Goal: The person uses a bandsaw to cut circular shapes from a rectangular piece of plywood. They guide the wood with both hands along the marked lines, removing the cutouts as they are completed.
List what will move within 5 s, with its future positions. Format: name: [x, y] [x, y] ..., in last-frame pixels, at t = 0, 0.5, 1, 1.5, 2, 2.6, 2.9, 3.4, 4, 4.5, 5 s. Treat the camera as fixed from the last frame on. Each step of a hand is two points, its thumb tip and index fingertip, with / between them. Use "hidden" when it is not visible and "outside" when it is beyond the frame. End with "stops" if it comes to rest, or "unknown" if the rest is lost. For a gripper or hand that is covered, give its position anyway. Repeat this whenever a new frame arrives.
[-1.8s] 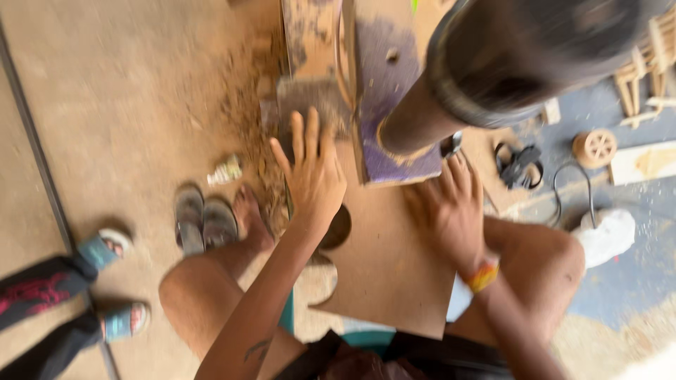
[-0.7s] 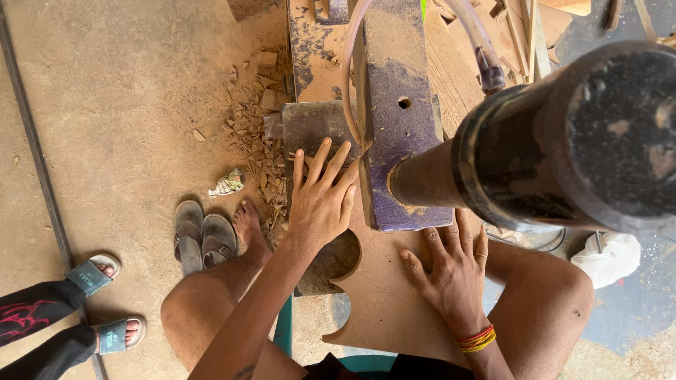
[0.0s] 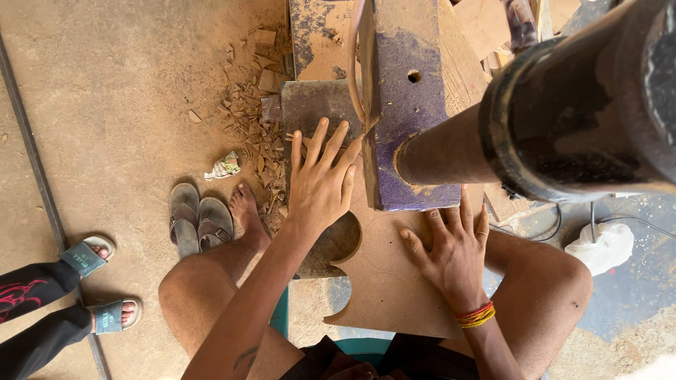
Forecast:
plywood board with curved cutouts: [399, 224] [406, 222] [409, 221] [411, 221] [411, 222] [412, 223] [413, 223] [415, 225] [419, 226] [417, 223] [425, 217]
left hand: [352, 168]/[358, 141] [351, 172]/[356, 140] [353, 173]/[356, 142] [352, 170]/[354, 141] [352, 168]/[355, 139] [351, 167]/[353, 137] [351, 167]/[352, 136] [351, 165]/[348, 136] [351, 166]/[345, 135] [349, 179]/[341, 147] [351, 175]/[342, 141]
right hand: [402, 232]/[424, 198] [408, 231]/[427, 200] [410, 229]/[429, 201] [413, 225]/[432, 201] [414, 223]/[430, 212] [414, 216]/[428, 196] [418, 213]/[432, 192] [426, 214]/[434, 181] [435, 214]/[440, 170] [432, 212]/[465, 181] [451, 211]/[482, 179]

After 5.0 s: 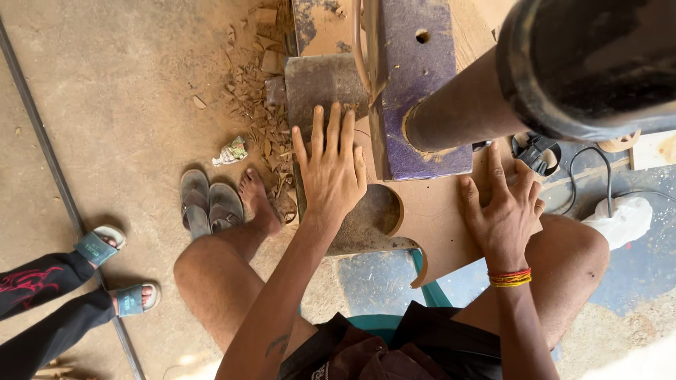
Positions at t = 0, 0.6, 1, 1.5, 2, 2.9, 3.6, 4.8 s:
plywood board with curved cutouts: [435, 188] [441, 185] [443, 187] [445, 187] [447, 188] [453, 186] [472, 172] [482, 157]
left hand: [359, 147]/[349, 113] [360, 145]/[363, 111] [362, 142]/[362, 106] [361, 141]/[361, 106] [361, 140]/[357, 106] [360, 139]/[352, 105] [374, 168]/[369, 121] [379, 194]/[379, 137]
right hand: [462, 180]/[494, 147] [464, 178]/[497, 148] [463, 175]/[492, 145] [464, 168]/[489, 149] [464, 160]/[489, 144] [465, 149]/[494, 152] [495, 195]/[561, 193] [517, 182]/[565, 177]

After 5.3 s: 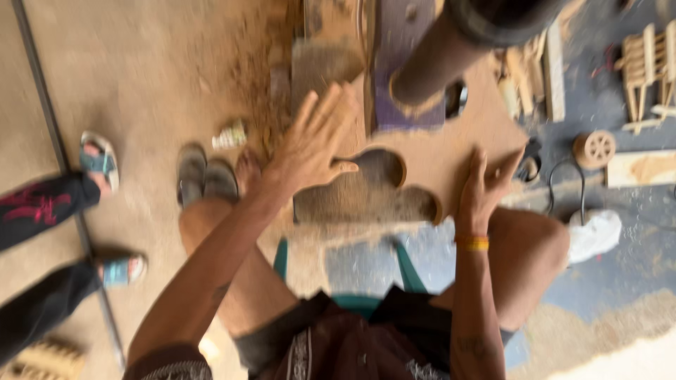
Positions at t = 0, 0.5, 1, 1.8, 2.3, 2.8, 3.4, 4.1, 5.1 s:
plywood board with curved cutouts: [449, 139] [437, 123] [441, 123] [460, 136] [476, 135] [479, 146] [482, 177] [433, 211] [423, 209]
left hand: [358, 174]/[338, 127] [326, 295]/[334, 286] [312, 191]/[295, 171] [357, 142]/[326, 131] [299, 172]/[298, 165] [352, 217]/[349, 210] [345, 203]/[346, 197] [341, 211]/[340, 206] [351, 211]/[352, 205]
right hand: [482, 156]/[523, 149] [481, 159]/[515, 151] [493, 167]/[533, 162] [520, 180]/[534, 167] [526, 190]/[525, 181] [522, 210]/[496, 210] [527, 234]/[526, 221] [467, 283]/[494, 271] [454, 279]/[461, 268]

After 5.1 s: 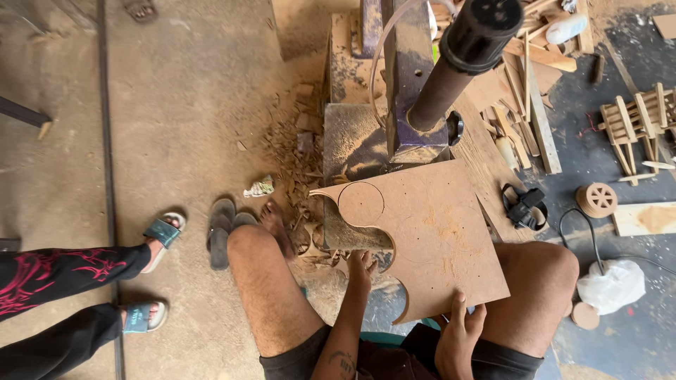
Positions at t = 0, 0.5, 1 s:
left hand: [361, 237]/[362, 235] [374, 254]/[373, 247] [380, 256]/[382, 256]
right hand: [462, 295]/[469, 288] [463, 304]/[463, 293] [538, 340]/[536, 307]

